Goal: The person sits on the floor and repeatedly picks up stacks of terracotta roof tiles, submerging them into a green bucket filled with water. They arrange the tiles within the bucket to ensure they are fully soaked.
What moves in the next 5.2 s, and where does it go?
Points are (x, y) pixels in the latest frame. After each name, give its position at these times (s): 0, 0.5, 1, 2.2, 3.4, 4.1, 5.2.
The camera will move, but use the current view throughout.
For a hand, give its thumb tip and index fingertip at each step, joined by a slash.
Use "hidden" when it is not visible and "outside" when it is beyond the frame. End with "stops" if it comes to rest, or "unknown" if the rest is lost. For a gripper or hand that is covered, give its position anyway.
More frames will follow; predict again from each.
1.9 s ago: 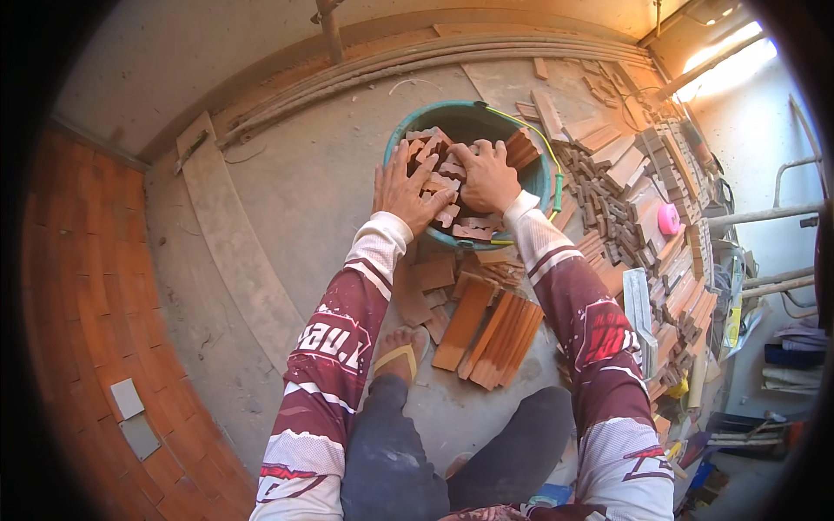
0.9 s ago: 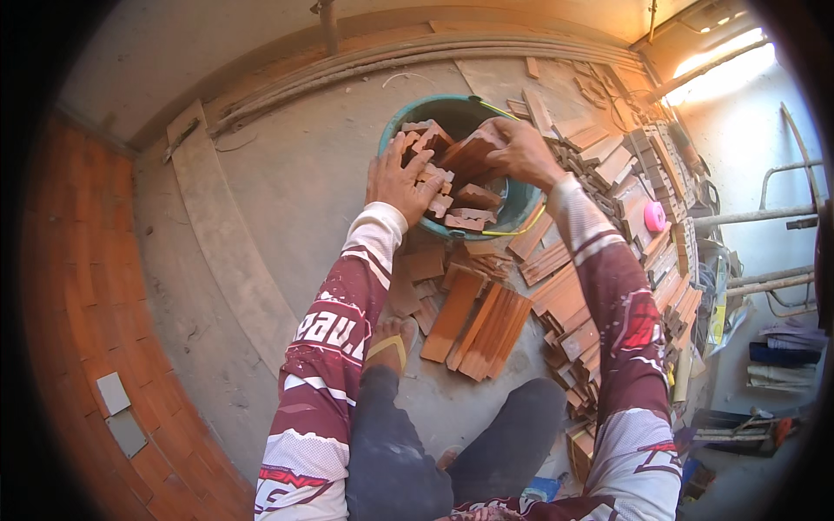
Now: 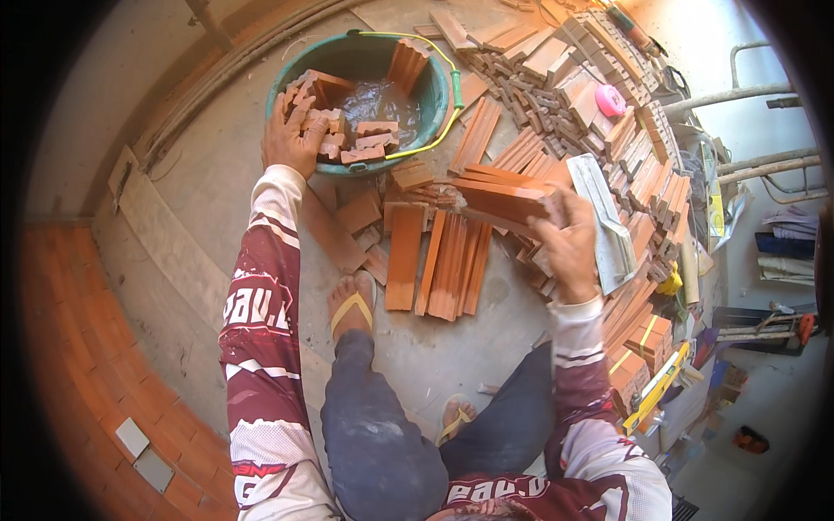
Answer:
bunch of terracotta tiles: (508, 199) (455, 259) (440, 265) (440, 265) (440, 265) (440, 265) hidden
bunch of terracotta tiles: (371, 141) (371, 141) (371, 141) (358, 131) (480, 275) (454, 272) (454, 272)
large bunch of terracotta tiles: (317, 113) (317, 113) (317, 113) (326, 102) (329, 114) (332, 127) (339, 129)
left hand: (323, 119)/(311, 99) (321, 114)/(310, 94) (330, 119)/(319, 93) (324, 97)/(319, 80) (324, 102)/(318, 86) (328, 152)/(338, 108) (308, 182)/(300, 81)
right hand: (537, 221)/(551, 184) (431, 313)/(457, 301) (413, 194)/(435, 152) (365, 146)/(359, 111) (455, 328)/(486, 314) (439, 327)/(462, 304) (436, 335)/(442, 322)

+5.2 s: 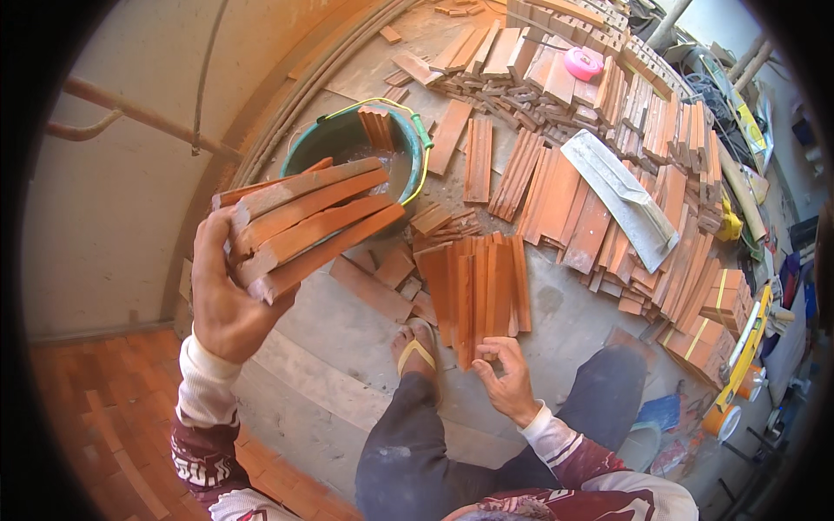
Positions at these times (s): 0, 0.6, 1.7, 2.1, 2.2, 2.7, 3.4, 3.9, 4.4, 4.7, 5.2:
large bunch of terracotta tiles: (310, 224) (432, 259) (433, 300) (440, 298) (439, 299) (444, 294) (425, 296) stops
terracotta tile: hidden (356, 207) (356, 207) (356, 207) (356, 207) (356, 207) (356, 207) (356, 184) (373, 139) (372, 156) (430, 220)
small bunch of terracotta tiles: (377, 129) (377, 129) (377, 129) (377, 129) (377, 129) (377, 129) (377, 129) (377, 129) (383, 137) (380, 156) (443, 221)
left hand: (293, 275)/(257, 210) (430, 302)/(390, 262) (450, 374)/(412, 327) (421, 336)/(409, 330) (418, 328)/(407, 321) (418, 318)/(407, 297) (449, 317)/(407, 292) (434, 317)/(402, 297) (434, 315)/(406, 297) (432, 315)/(408, 298) (405, 312)/(391, 300)
right hand: (476, 362)/(482, 349) (476, 390)/(479, 376) (468, 381)/(469, 369) (464, 354)/(470, 333) (463, 344)/(475, 316) (437, 320)/(466, 282) (364, 210)/(368, 185) (353, 187)/(364, 161) (381, 121)/(375, 106) (371, 149)/(373, 133) (486, 249)/(473, 221)

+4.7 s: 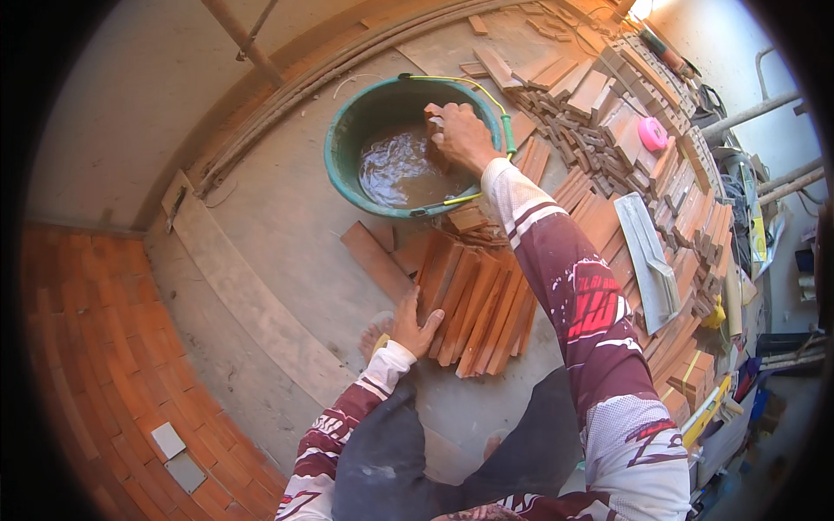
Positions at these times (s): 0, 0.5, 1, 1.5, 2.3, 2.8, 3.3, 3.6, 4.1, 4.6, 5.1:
terracotta tile: (439, 137) (535, 234) (476, 298) hidden hidden hidden hidden hidden hidden hidden hidden
small bunch of terracotta tiles: (444, 139) (539, 238) (487, 302) (497, 309) stops
metal plastering trowel: (646, 260) (646, 260) (646, 260) (648, 261) (697, 389) stops
few terracotta tiles: hidden hidden hidden (720, 313) (720, 313) (720, 313) (687, 301) (683, 308) (682, 304) (677, 301) (685, 292)
left hand: (438, 314)/(415, 288) (414, 303)/(400, 286) (393, 300)/(385, 284) (396, 295)/(390, 279) (395, 290)/(388, 276) (391, 292)/(384, 277) (380, 300)/(375, 286) (385, 301)/(381, 287) (385, 302)/(380, 289) (391, 302)/(387, 288) (396, 301)/(391, 287)
right hand: (441, 129)/(448, 114) (567, 279)/(584, 254) (479, 371)/(479, 359) (643, 284)/(670, 267) (694, 398)/(705, 404) (670, 263)/(690, 267) (675, 258)/(686, 269) (668, 251)/(687, 260) (661, 239)/(679, 247) (657, 241)/(664, 233) (619, 231)/(652, 222)

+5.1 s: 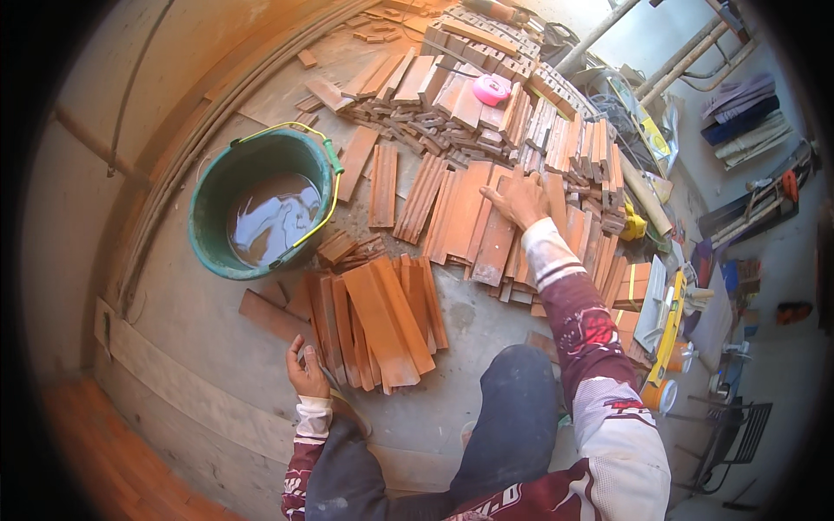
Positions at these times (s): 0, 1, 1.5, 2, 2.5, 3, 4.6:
ribbed terracotta tile pair: (495, 237) (475, 276) (410, 306) (401, 301) (401, 308) (375, 303) (369, 308)
ribbed terracotta tile: hidden (484, 277) (419, 306) (412, 300) (414, 306) (424, 295) (421, 289)
left hand: (306, 349)/(298, 338) (405, 329)/(387, 291) (422, 323)/(409, 307) (407, 310)/(402, 304) (409, 316)/(408, 311) (363, 312)/(391, 303) (343, 308)/(377, 305)
right hand: (488, 194)/(520, 170) (480, 243)/(487, 194) (423, 312)/(410, 280) (415, 320)/(404, 305) (415, 328)/(401, 315) (438, 310)/(410, 294) (429, 289)/(409, 294)

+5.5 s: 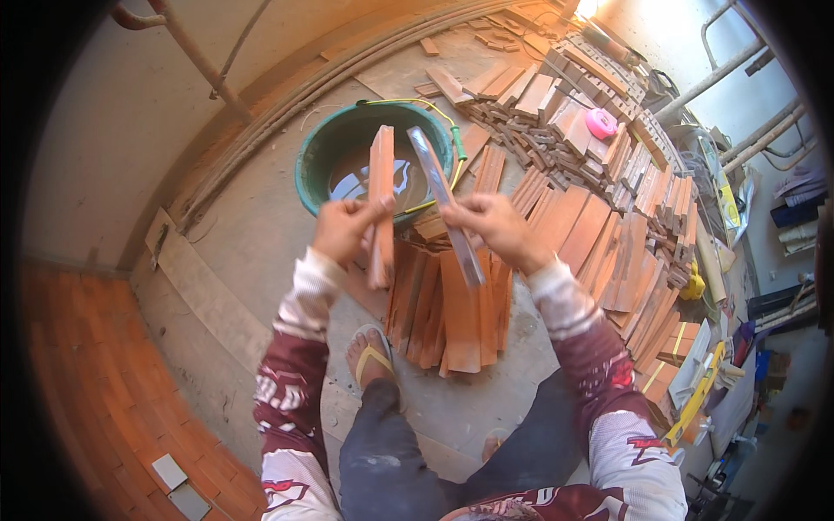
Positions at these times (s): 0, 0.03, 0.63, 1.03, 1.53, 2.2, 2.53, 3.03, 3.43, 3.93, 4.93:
ribbed terracotta tile pair: (380, 206) (369, 200) (357, 199) (368, 193) (381, 194) (366, 185) (368, 189) (366, 193) (358, 196) (341, 204) (349, 198)
ribbed terracotta tile: (446, 206) (434, 198) (409, 190) (402, 184) (405, 190) (395, 198) (382, 196) (377, 176) (366, 196) (349, 197) (356, 192)
left hand: (385, 203)/(378, 216) (377, 195)/(367, 210) (371, 190)/(348, 190) (372, 176)/(369, 188) (385, 172)/(369, 191) (363, 166)/(348, 176) (361, 166)/(349, 176) (354, 173)/(347, 171) (357, 178)/(341, 177) (330, 175)/(312, 154) (342, 178)/(332, 166)
right hand: (441, 213)/(446, 223) (429, 202)/(436, 214) (386, 187)/(407, 183) (401, 198)/(390, 185) (397, 176)/(411, 183) (394, 182)/(400, 181) (393, 190)/(396, 183) (377, 170)/(383, 166) (376, 196)/(366, 187) (567, 245)/(580, 227) (600, 267)/(621, 267)

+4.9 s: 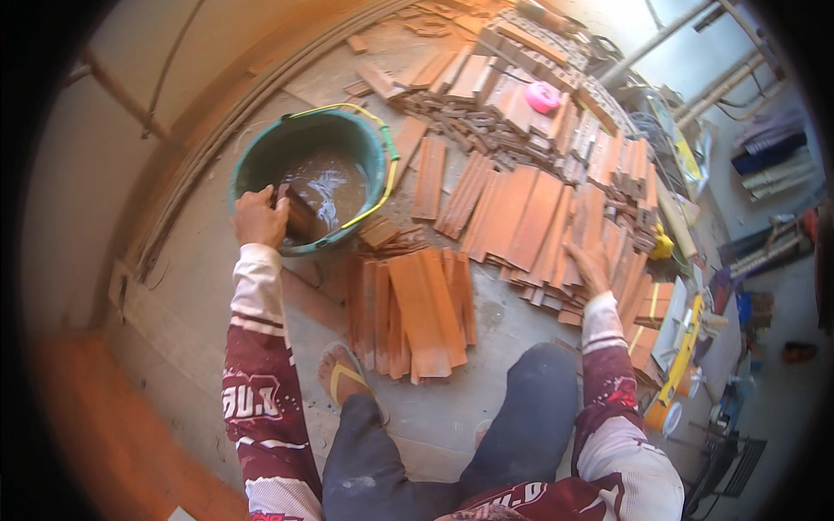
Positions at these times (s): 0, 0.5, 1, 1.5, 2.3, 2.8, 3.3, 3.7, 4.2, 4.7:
ribbed terracotta tile pair: (294, 219) (303, 214) (301, 210) (290, 189) (278, 168) (275, 178) (276, 164) (271, 162) (276, 165) (281, 161)
ribbed terracotta tile: (301, 211) (310, 209) (308, 205) (294, 183) hidden hidden hidden hidden hidden hidden
few terracotta tiles: (585, 232) (586, 231) (557, 208) (329, 185) (301, 189) (334, 197) (290, 176) (274, 170) (271, 182) (273, 178)
left hand: (284, 199)/(272, 189) (291, 197)/(279, 183) (294, 194)/(281, 186) (280, 168)/(263, 158) (282, 160)/(270, 156) (272, 165)/(261, 161) (277, 163)/(265, 161) (271, 167)/(259, 163) (280, 168)/(267, 160) (286, 166)/(273, 165)
right hand: (566, 245)/(588, 241) (565, 244)/(596, 242) (548, 236)/(565, 196) (392, 177)/(384, 160) (298, 179)/(307, 149) (359, 196)/(357, 172) (300, 175)/(306, 153) (289, 201)/(286, 135) (287, 196)/(290, 138) (280, 199)/(296, 141)

